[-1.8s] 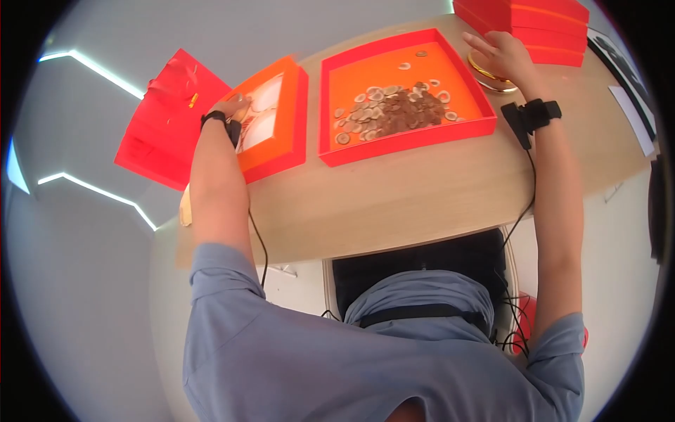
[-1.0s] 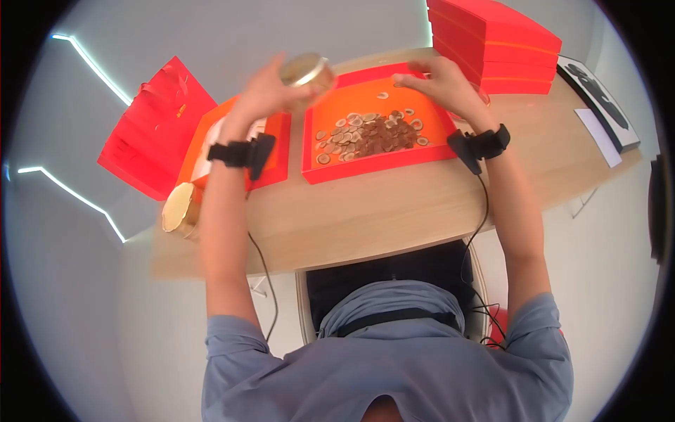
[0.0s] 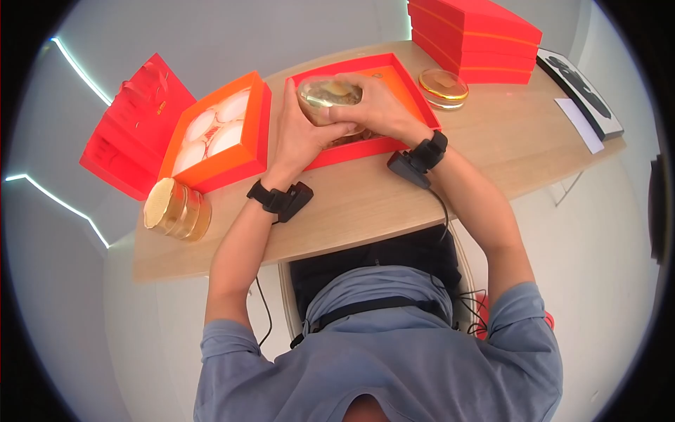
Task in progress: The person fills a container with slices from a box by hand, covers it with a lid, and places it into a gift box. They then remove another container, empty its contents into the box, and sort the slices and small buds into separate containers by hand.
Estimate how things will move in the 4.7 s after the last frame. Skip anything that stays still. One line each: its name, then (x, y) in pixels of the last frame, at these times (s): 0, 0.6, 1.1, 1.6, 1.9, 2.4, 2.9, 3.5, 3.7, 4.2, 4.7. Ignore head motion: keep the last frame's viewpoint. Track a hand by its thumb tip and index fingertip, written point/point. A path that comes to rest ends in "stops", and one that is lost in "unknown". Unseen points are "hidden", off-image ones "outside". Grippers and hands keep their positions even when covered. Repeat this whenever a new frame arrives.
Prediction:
round gold container: (330, 109) (337, 106) (321, 109) (321, 106) (321, 103) (319, 102) (312, 99) (358, 190) (356, 181) (348, 177) (344, 181)
clear lid with gold rim: (329, 95) (338, 63) (349, 52) (348, 50) (346, 52) (398, 55) (436, 79) (436, 80) (433, 81) (443, 80) (443, 80)
bunch of small green buds: hidden (339, 99) (325, 110) (344, 126) stops
left hand: (350, 123)/(295, 77) (350, 130)/(307, 98) (323, 137)/(319, 92) (313, 133)/(315, 107) (314, 128)/(315, 105) (323, 129)/(308, 102) (323, 127)/(292, 99) (352, 227)/(329, 187) (343, 219)/(322, 187) (337, 216)/(310, 186) (299, 126)/(282, 139)
right hand: (326, 112)/(337, 78) (344, 73)/(342, 76) (356, 63)/(354, 67) (357, 60)/(356, 66) (356, 67)/(366, 63) (387, 70)/(407, 55) (423, 92)/(433, 78) (419, 65)/(435, 66) (420, 91)/(432, 86) (415, 107)/(420, 107) (392, 92)/(404, 88)

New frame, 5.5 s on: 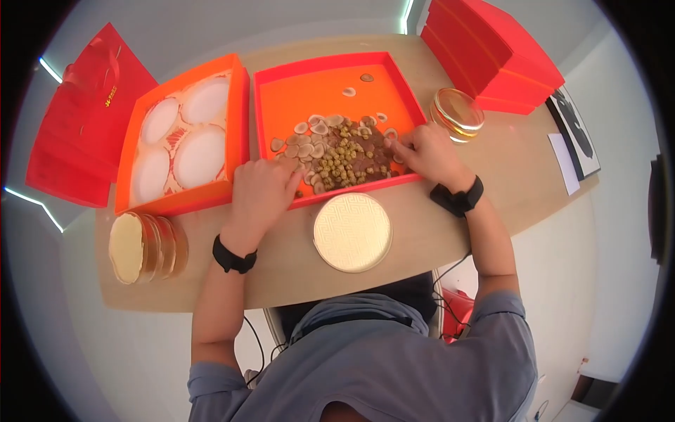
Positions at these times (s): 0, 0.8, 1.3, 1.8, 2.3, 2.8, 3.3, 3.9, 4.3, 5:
left hand: (298, 173)/(292, 171) (314, 171)/(304, 162) (329, 173)/(333, 153) (346, 160)/(352, 142) (340, 172)/(351, 158) (328, 180)/(328, 161) (329, 178)/(334, 164) (328, 175)/(329, 169) (328, 175)/(328, 166) (340, 194)/(344, 187)
right hand: (391, 142)/(408, 158) (374, 126)/(362, 115) (369, 147)/(340, 143) (387, 139)/(359, 131) (383, 153)/(364, 153) (376, 167)/(365, 153) (371, 170)/(364, 161) (370, 163)/(365, 156) (366, 201)/(358, 192) (388, 145)/(392, 144)

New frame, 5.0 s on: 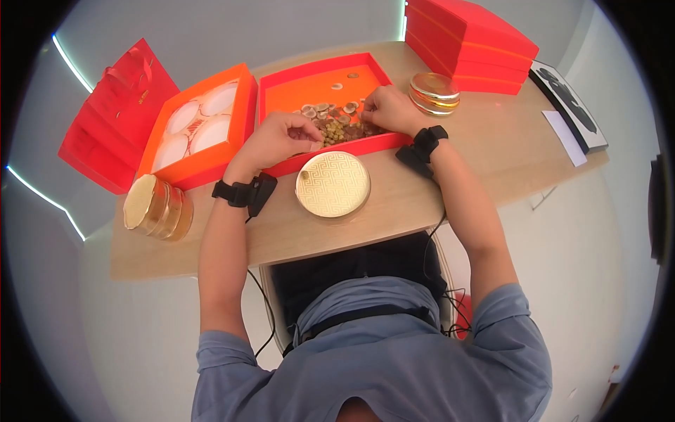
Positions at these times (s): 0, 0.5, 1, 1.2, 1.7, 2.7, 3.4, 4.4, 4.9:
left hand: (317, 147)/(321, 141) (310, 154)/(313, 150) (316, 142)/(323, 134) (316, 141)/(321, 134) (311, 141)/(314, 136) (315, 174)/(318, 165) (283, 127)/(281, 125) (302, 146)/(306, 138) (305, 141)/(307, 135)
right hand: (366, 117)/(371, 117) (365, 118)/(368, 118) (361, 116)/(369, 119) (355, 143)/(361, 139) (353, 198)/(354, 166) (347, 160)/(367, 152) (350, 111)/(371, 121) (355, 115)/(365, 120) (355, 118)/(363, 121)

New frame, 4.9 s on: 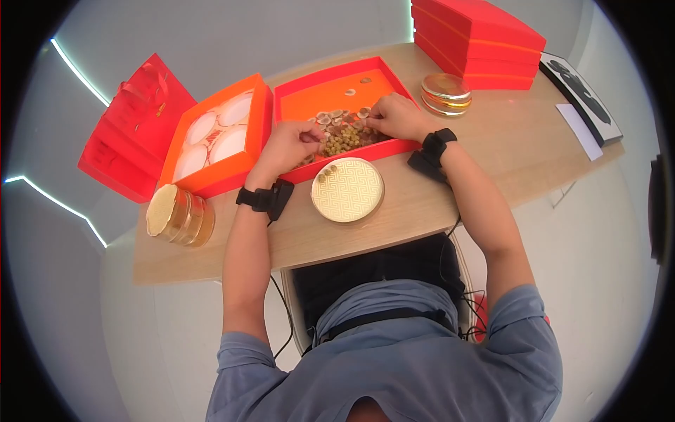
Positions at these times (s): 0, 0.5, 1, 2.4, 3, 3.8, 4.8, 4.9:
left hand: (320, 148)/(322, 142) (340, 159)/(340, 154) (341, 164)/(345, 157) (342, 156)/(343, 153) (343, 165)/(346, 157) (328, 147)/(336, 135) (316, 152)/(323, 142) (315, 152)/(324, 142)

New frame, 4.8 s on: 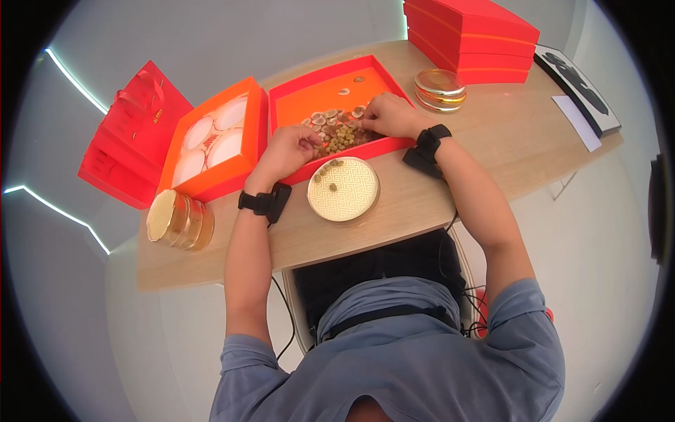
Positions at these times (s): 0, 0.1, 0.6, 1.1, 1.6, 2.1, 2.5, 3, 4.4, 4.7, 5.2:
left hand: (312, 153)/(318, 143) (310, 153)/(319, 143) (320, 164)/(327, 154) (321, 175)/(331, 167) (324, 172)/(330, 165) (309, 142)/(307, 135) (311, 156)/(317, 142) (311, 154)/(314, 144) (322, 171)/(339, 163) (323, 171)/(337, 164) (323, 176)/(330, 167)

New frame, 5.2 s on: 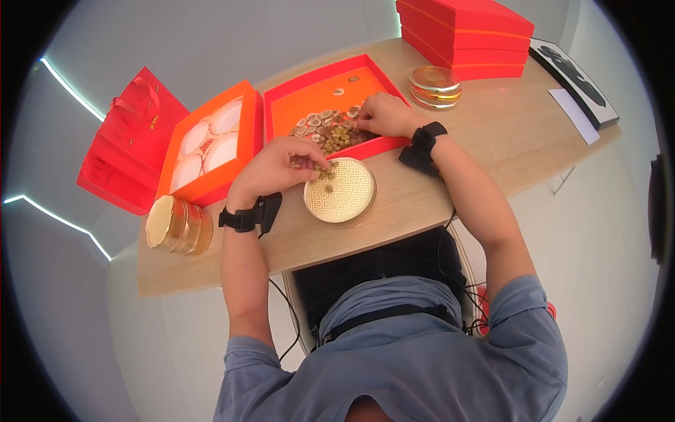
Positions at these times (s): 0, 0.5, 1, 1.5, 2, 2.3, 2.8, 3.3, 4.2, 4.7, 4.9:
left hand: (318, 177)/(325, 168) (316, 182)/(323, 174) (323, 185)/(328, 176) (310, 150)/(312, 141) (327, 150)/(332, 141) (313, 148)/(319, 145) (305, 175)/(306, 172) (312, 183)/(308, 181) (313, 193)/(314, 184) (304, 147)/(304, 140) (309, 151)/(309, 142)

